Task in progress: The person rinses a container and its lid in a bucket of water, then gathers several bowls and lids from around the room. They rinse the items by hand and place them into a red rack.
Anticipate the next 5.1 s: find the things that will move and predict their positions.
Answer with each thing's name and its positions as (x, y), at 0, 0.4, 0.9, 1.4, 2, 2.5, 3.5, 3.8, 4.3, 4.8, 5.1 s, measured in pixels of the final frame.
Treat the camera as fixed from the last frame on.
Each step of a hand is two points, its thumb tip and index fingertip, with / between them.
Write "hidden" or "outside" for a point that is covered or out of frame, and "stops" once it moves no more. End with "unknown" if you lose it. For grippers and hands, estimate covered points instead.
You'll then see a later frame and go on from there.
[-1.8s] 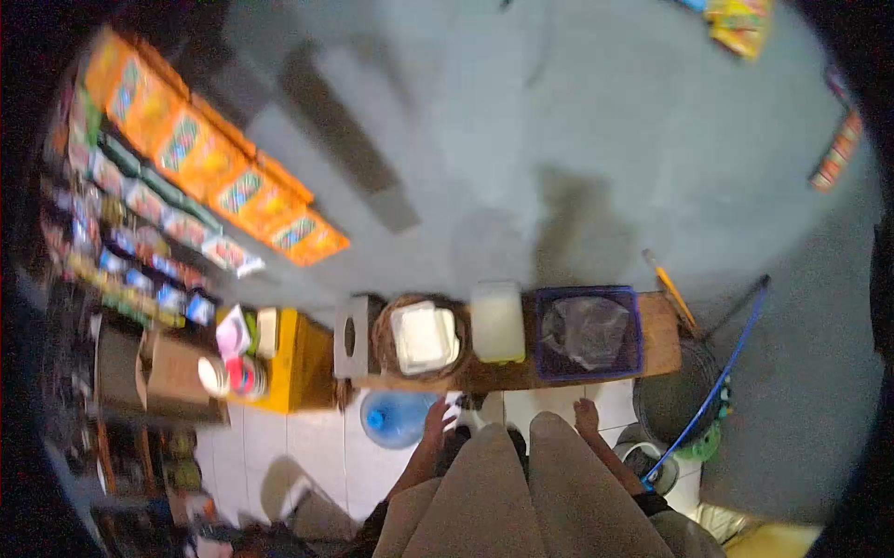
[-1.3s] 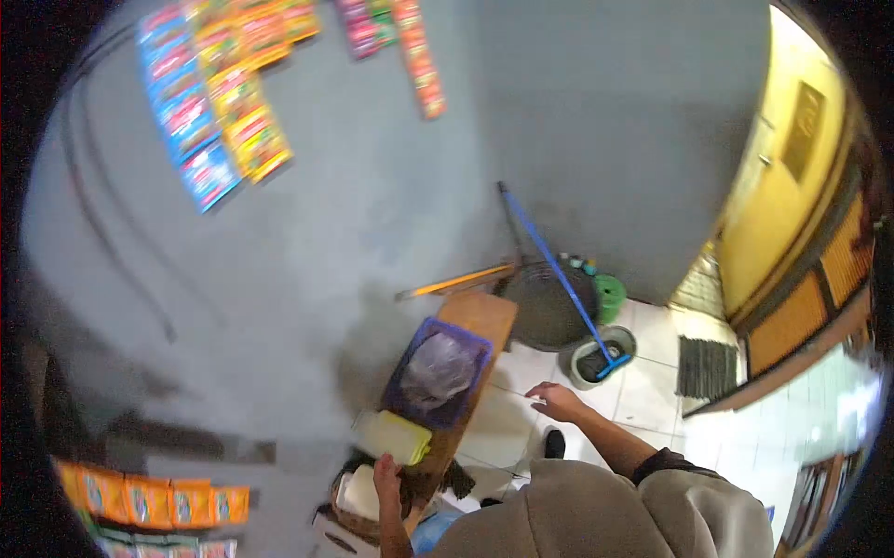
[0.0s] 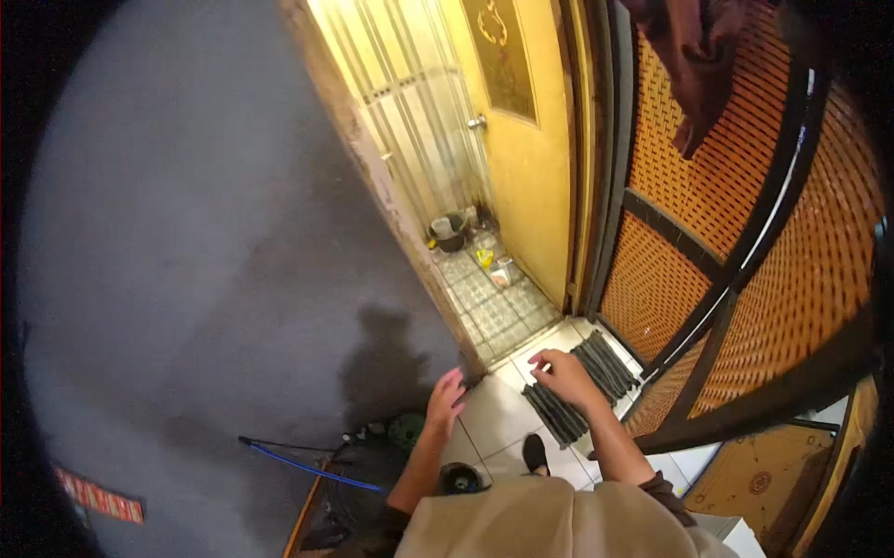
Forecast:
lime green rectangular lid: hidden hidden (400, 351) (400, 351) (400, 351) (399, 348) (365, 183) (443, 192) (518, 319) (444, 361) (351, 420)
clear rectangular container: hidden hidden (407, 359) (407, 359) (407, 359) (413, 366) (420, 237) (505, 267) (592, 347) (449, 452) (309, 478)
left hand: (455, 377)/(457, 371) (477, 273)/(480, 269) (464, 232)/(469, 236) (426, 293)/(427, 299) (406, 358)/(407, 371) (418, 367)/(420, 369) (437, 232)/(433, 251) (528, 252)/(528, 268) (606, 317)/(608, 328) (458, 439)/(470, 451) (340, 472)/(314, 491)
right hand: (536, 373)/(535, 361) (575, 307)/(574, 302) (524, 212)/(521, 212) (441, 235)/(438, 237) (418, 317)/(416, 319) (410, 339)/(410, 338) (354, 164)/(352, 169) (419, 185)/(416, 187) (491, 299)/(486, 317) (433, 352)/(430, 360) (342, 406)/(341, 415)

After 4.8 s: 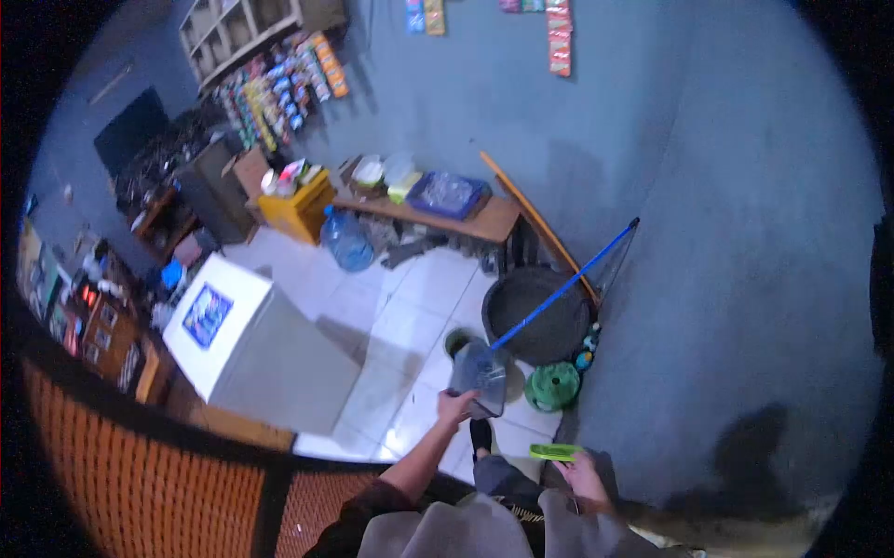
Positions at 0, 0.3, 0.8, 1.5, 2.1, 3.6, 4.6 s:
lime green rectangular lid: (556, 452) (576, 325) (463, 192) (337, 164) (362, 138) (379, 141) (439, 205)
clear rectangular container: (478, 378) (539, 247) (397, 203) (341, 176) (363, 147) (381, 156) (447, 224)
left hand: (476, 393)/(464, 394) (527, 277)/(520, 242) (378, 221)/(368, 223) (312, 185)/(320, 189) (348, 154)/(346, 157) (374, 142)/(380, 150) (382, 178)/(384, 185)
right hand: (573, 451)/(571, 443) (594, 328)/(589, 323) (477, 219)/(487, 213) (353, 184)/(358, 180) (377, 147)/(379, 148) (402, 141)/(402, 151) (444, 220)/(446, 230)

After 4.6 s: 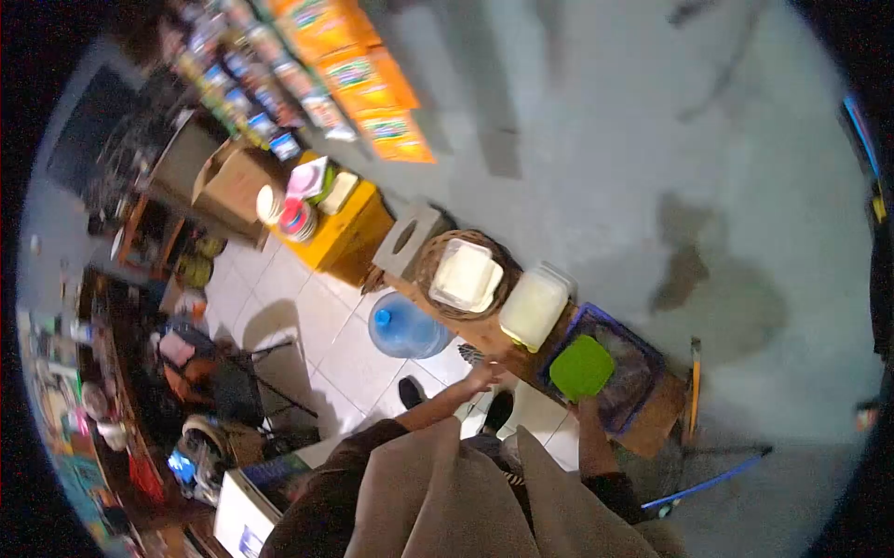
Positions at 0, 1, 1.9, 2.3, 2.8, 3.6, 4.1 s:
lime green rectangular lid: (581, 368) hidden hidden (552, 363) (552, 363) (552, 363) hidden
cream plastic bowl: (268, 204) (268, 204) (268, 204) (268, 204) (268, 204) (254, 194) (227, 231)
cream plastic bowl: hidden hidden hidden hidden hidden (269, 192) (294, 215)
left hand: (504, 365)/(503, 361) (202, 378)/(208, 373) (180, 269)/(183, 269) (187, 217)/(192, 218) (260, 214)/(264, 214) (250, 198)/(253, 200) (221, 241)/(222, 244)
right hand: (580, 390)/(577, 395) (247, 358)/(249, 347) (206, 250)/(209, 247) (205, 226)/(211, 221) (265, 207)/(272, 203) (273, 189)/(280, 189) (304, 209)/(307, 203)

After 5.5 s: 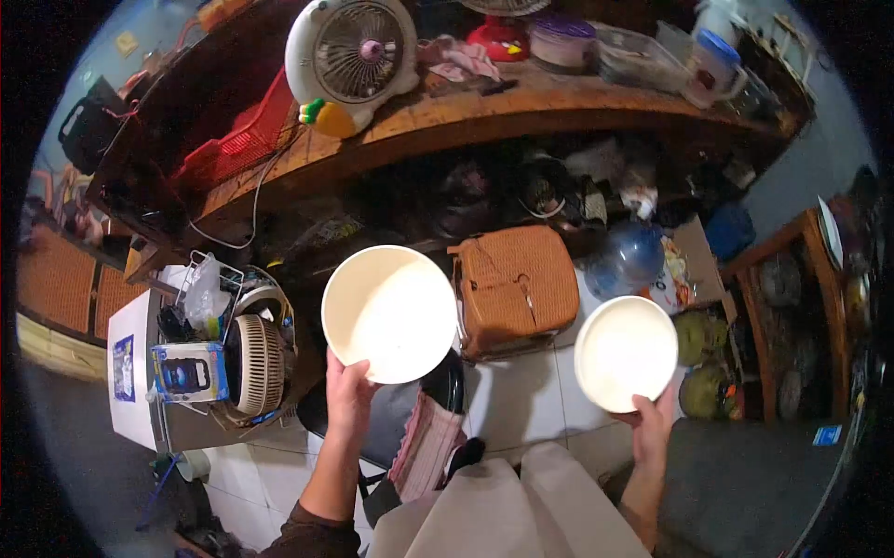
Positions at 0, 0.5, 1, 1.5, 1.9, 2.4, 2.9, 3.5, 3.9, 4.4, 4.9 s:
cream plastic bowl: (390, 314) (285, 249) (178, 162) (162, 121) (203, 140) (236, 135) (243, 113) (234, 115) (226, 116) (234, 106) (234, 106)
cream plastic bowl: (626, 353) (487, 238) (311, 182) (207, 119) (202, 111) (227, 119) (236, 100) stops
small round red lid: hidden hidden (240, 145) (240, 145) (240, 145) (240, 145) (242, 143) (225, 96) (220, 96) hidden hidden
left hand: (363, 360)/(350, 327) (269, 292)/(276, 277) (156, 186)/(167, 183) (181, 136)/(186, 134) (190, 144)/(195, 143) (215, 135)/(220, 133) (240, 149)/(232, 148) (195, 126)/(193, 123) (212, 123)/(216, 134) (226, 134)/(225, 130) (417, 244)/(413, 248)
right hand: (640, 395)/(661, 363) (531, 242)/(523, 202) (324, 153)/(328, 133) (220, 112)/(231, 95) (209, 96)/(219, 92) (234, 114)/(237, 114) (233, 110)/(239, 108) (230, 94)/(230, 96) (215, 101)/(217, 100) (323, 224)/(307, 215) (480, 214)/(481, 207)

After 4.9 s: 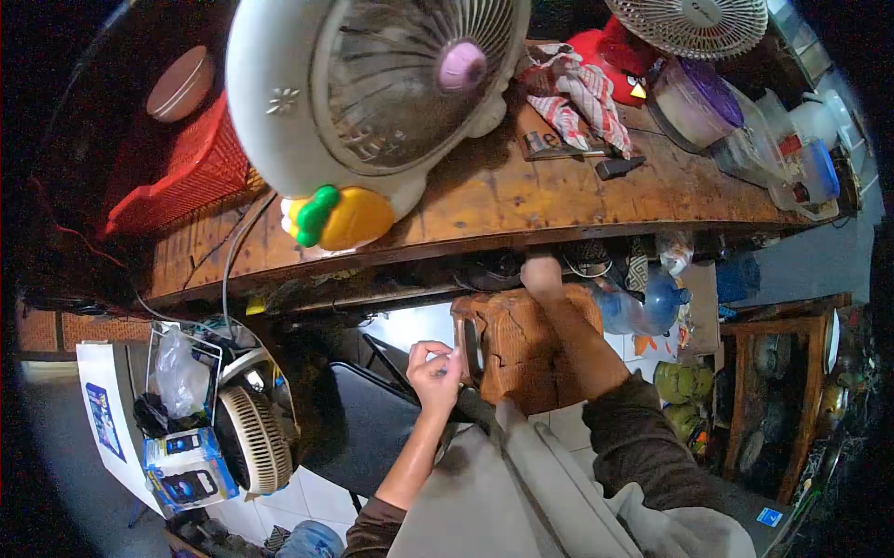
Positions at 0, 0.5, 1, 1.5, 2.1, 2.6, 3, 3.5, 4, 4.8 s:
maroon wallet: hidden hidden (530, 299) (326, 426) (132, 475) hidden hidden hidden hidden hidden
left hand: (458, 355)/(453, 361) (492, 348)/(486, 333) (471, 344)/(458, 330) (347, 449)/(310, 416) (130, 491)/(135, 479) (122, 453)/(118, 443) (137, 498)/(119, 507) outside outside outside
right hand: (524, 280)/(525, 267) (524, 259)/(528, 234) (556, 310)/(556, 286) (467, 415)/(476, 365) (427, 467)/(420, 449) (509, 481)/(508, 467) (546, 485)/(545, 474) outside outside outside

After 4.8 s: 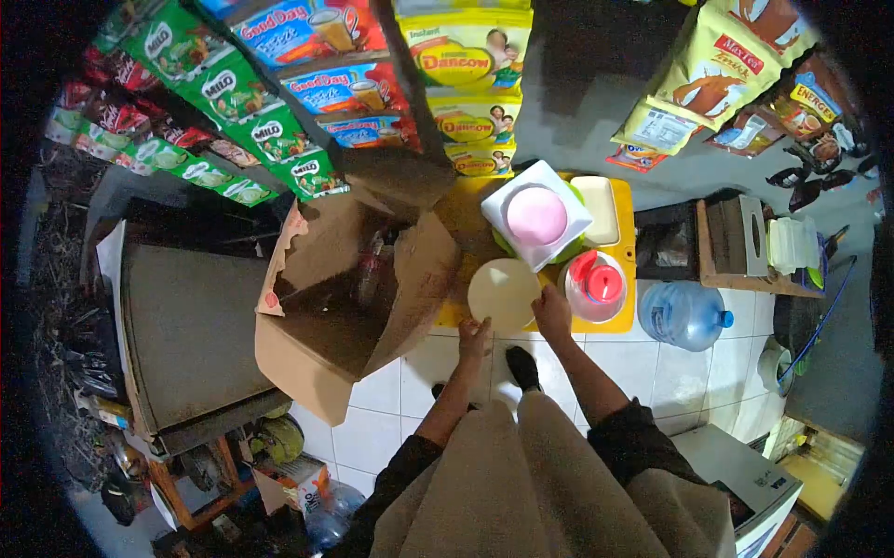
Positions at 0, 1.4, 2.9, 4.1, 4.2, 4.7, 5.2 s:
cream plastic bowl: (504, 294) outside outside outside stops
cream plastic bowl: hidden (472, 357) outside outside outside stops
left hand: (489, 324)/(474, 315) outside outside outside outside stops
right hand: (537, 299)/(544, 298) (493, 340)/(493, 334) outside outside outside outside outside

